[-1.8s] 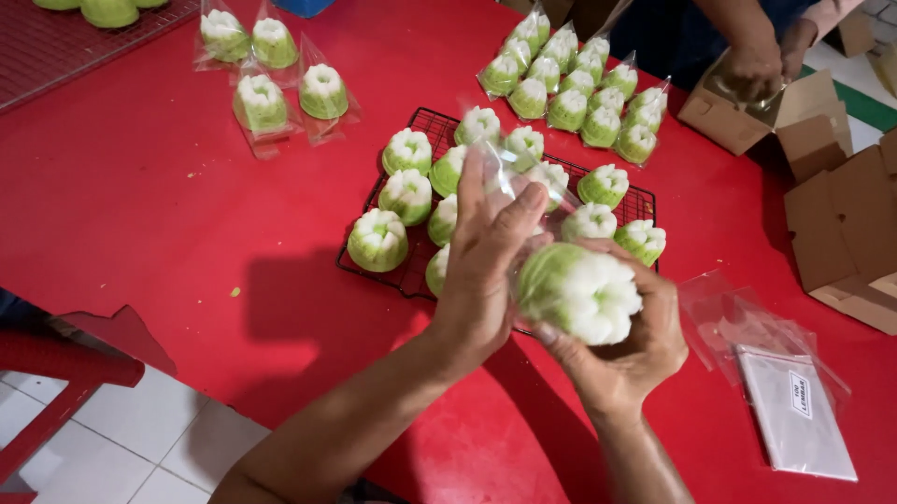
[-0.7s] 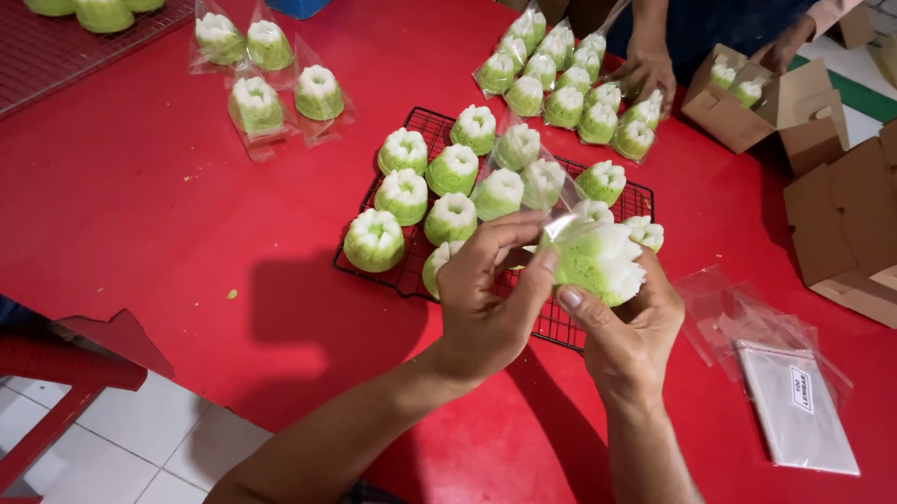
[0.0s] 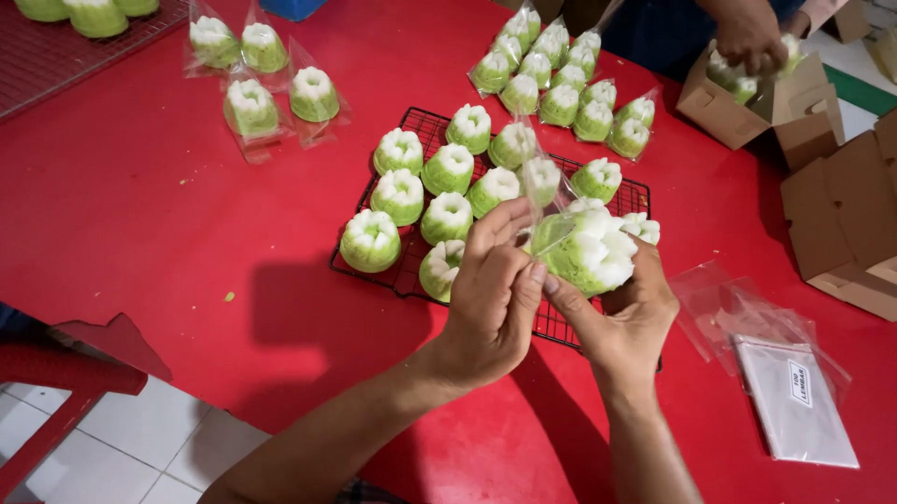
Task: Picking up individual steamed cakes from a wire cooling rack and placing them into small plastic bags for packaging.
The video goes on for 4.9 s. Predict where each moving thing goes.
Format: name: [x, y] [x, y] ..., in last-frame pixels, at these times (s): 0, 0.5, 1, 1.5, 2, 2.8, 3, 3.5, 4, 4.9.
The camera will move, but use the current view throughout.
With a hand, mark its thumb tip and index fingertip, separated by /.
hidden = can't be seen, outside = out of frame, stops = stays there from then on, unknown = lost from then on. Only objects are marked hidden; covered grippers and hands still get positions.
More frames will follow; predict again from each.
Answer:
green and white steamed cake: [583, 252] [592, 249] [584, 249] [576, 246] [584, 247] [575, 243] [569, 247] [576, 238] [557, 234] [500, 244]
small clear plastic bag: [544, 203] [550, 196] [545, 196] [555, 207] [564, 206] [558, 215] [557, 218] [563, 207] [552, 212] [496, 237]
left hand: [534, 266]/[535, 275] [534, 258]/[545, 209] [525, 229]/[527, 215] [544, 245]/[550, 229] [554, 249]/[558, 233] [536, 234]/[542, 214] [542, 238]/[549, 210] [575, 267]/[580, 241] [584, 282]/[590, 254] [422, 186]/[505, 198]
right hand: [545, 281]/[602, 236] [552, 274]/[619, 227] [546, 276]/[613, 228] [538, 276]/[604, 217] [547, 270]/[608, 230] [539, 263]/[600, 221] [539, 271]/[593, 215] [551, 266]/[597, 231] [540, 256]/[584, 206] [502, 294]/[581, 216]

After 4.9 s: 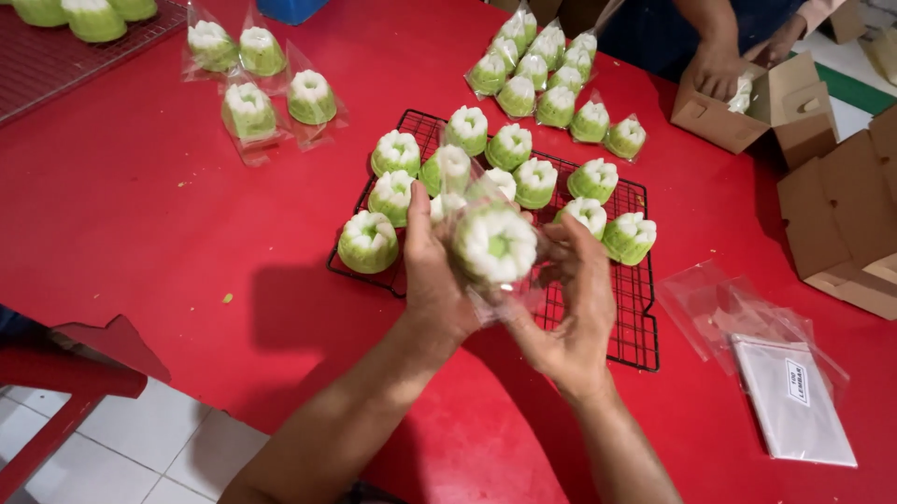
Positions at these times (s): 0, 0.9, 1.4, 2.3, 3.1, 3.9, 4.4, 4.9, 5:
green and white steamed cake: [495, 245] [554, 241] [556, 241] [565, 243] [575, 254] [547, 236] [536, 231] [536, 224] [539, 221]
small clear plastic bag: [491, 238] [554, 235] [555, 235] [565, 235] [578, 241] [547, 232] [536, 228] [540, 224] [542, 223]
left hand: [417, 188]/[500, 199] [471, 205]/[492, 188] [474, 204]/[483, 193] [515, 227]/[523, 231] [523, 220]/[532, 230] [571, 300]/[535, 218] [526, 269]/[512, 207] [549, 287]/[564, 241] [559, 294]/[575, 246]
right hand: [496, 294]/[574, 216] [536, 278]/[570, 223] [556, 267]/[586, 225] [602, 263]/[563, 234] [602, 274]/[579, 235] [533, 265]/[564, 211] [520, 266]/[567, 213] [525, 263]/[586, 211] [531, 262]/[588, 215]

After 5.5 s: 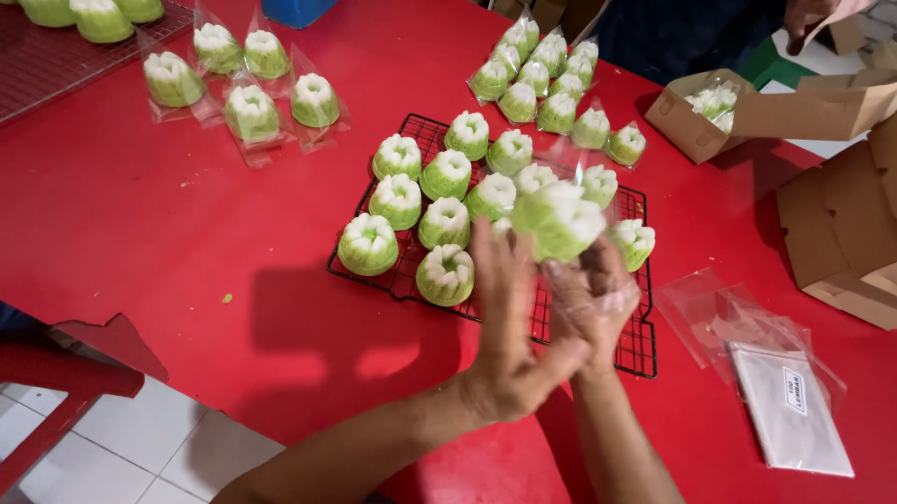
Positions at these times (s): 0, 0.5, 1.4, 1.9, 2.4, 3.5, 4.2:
green and white steamed cake: [558, 220] [517, 232] [572, 245] [573, 232] [576, 225] [561, 228] [572, 243]
small clear plastic bag: [561, 224] [524, 235] [578, 245] [577, 235] [577, 229] [568, 239] [577, 239]
left hand: [581, 341]/[517, 236] [438, 196]/[491, 180] [523, 216]/[531, 224] [586, 306]/[514, 184] [587, 299]/[600, 247] [484, 188]/[527, 176] [528, 207]/[547, 217]
right hand: [542, 255]/[574, 228] [507, 278]/[556, 211] [593, 280]/[553, 236] [540, 267]/[606, 218] [563, 256]/[619, 223] [551, 261]/[592, 212] [596, 272]/[561, 237]

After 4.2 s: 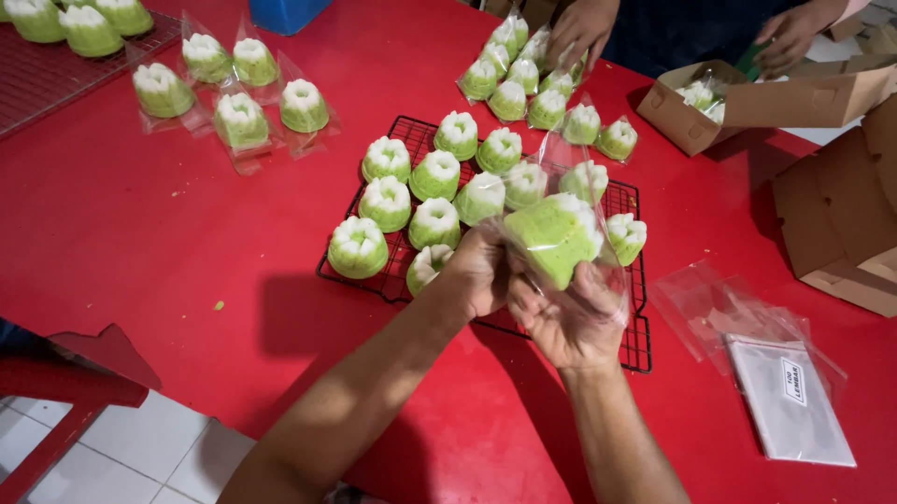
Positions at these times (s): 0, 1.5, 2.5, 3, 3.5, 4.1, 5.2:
green and white steamed cake: [555, 239] [531, 221] [528, 219] [493, 235] [498, 243] [514, 227] [295, 145]
small clear plastic bag: [561, 235] [534, 224] [533, 219] [507, 258] [512, 256] [520, 230] [291, 143]
left hand: [511, 205]/[531, 214] [542, 292]/[554, 247] [543, 289]/[574, 256] [438, 219]/[425, 188] [446, 195]/[458, 188] [506, 258]/[448, 173] [268, 149]/[266, 124]
right hand: [578, 268]/[543, 234] [515, 260]/[568, 209] [528, 255]/[541, 218] [485, 274]/[505, 230] [487, 281]/[523, 216] [486, 258]/[540, 204] [393, 231]/[397, 171]

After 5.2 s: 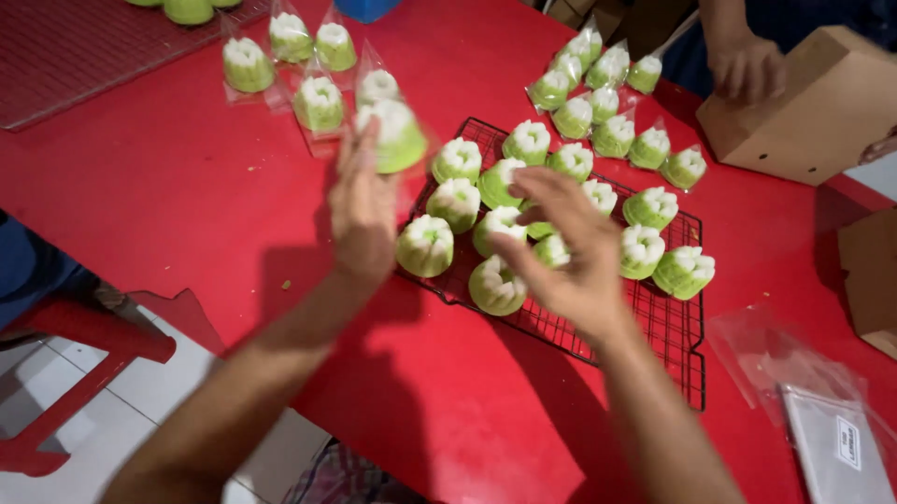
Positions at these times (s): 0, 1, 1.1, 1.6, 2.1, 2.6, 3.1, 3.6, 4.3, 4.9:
green and white steamed cake: [390, 136] [386, 105] [399, 106] stops
small clear plastic bag: [387, 133] [388, 110] [400, 110] stops
small clear plastic bag: hidden [771, 353] [782, 361] [816, 386] [709, 437] [755, 416] [778, 331] [772, 405] [721, 464] [689, 380]
small clear plastic bag: hidden hidden hidden hidden [841, 447] [845, 424] outside [771, 496] stops
labeled pack of plastic bags: [838, 448] [838, 448] [838, 448] [838, 448] [838, 448] [838, 448] [838, 448] [818, 432] [801, 426] [827, 458]
left hand: [371, 138]/[367, 111] [387, 126]/[381, 105] [394, 121]/[394, 111] [717, 334]/[701, 269] [712, 387]/[716, 387] [760, 352]/[741, 345] [749, 303]/[732, 302] [790, 422]/[800, 426] outside [697, 328]/[700, 341]
right hand: [493, 237]/[511, 179] [713, 349]/[732, 331] [722, 349]/[719, 341] [835, 380]/[826, 381] [811, 404]/[819, 397] [822, 447]/[839, 449] [794, 457]/[793, 473] [804, 415]/[788, 405] [779, 456]/[781, 461] [745, 384]/[738, 376]

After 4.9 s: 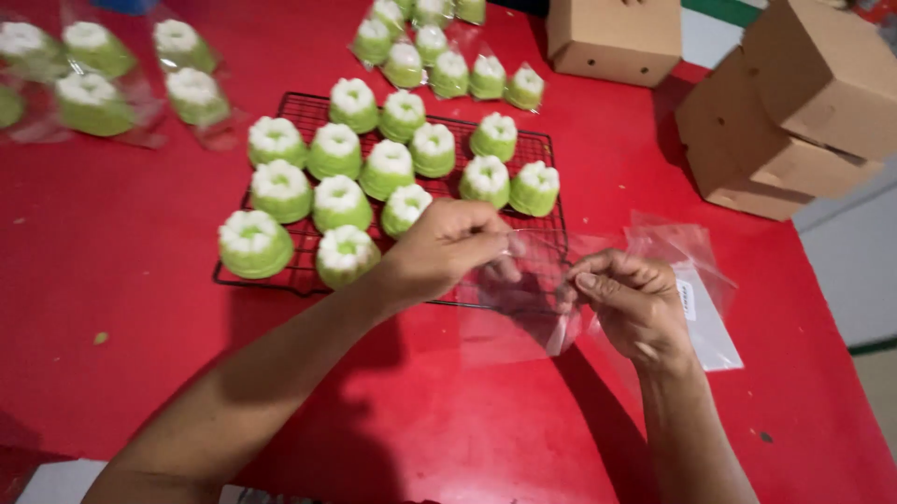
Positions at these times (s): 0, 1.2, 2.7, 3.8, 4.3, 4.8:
small clear plastic bag: [521, 294] [461, 246] [340, 283] [329, 310] [272, 294] [258, 282]
left hand: [508, 243]/[516, 255] [427, 240]/[380, 284] [331, 262]/[353, 203] [321, 257]/[335, 222] [207, 243]/[250, 205] [189, 228]/[240, 196]
right hand: [579, 280]/[572, 274] [578, 293]/[592, 254] [362, 367]/[325, 314] [340, 405]/[317, 331] [433, 249]/[447, 207] [403, 233]/[420, 210]

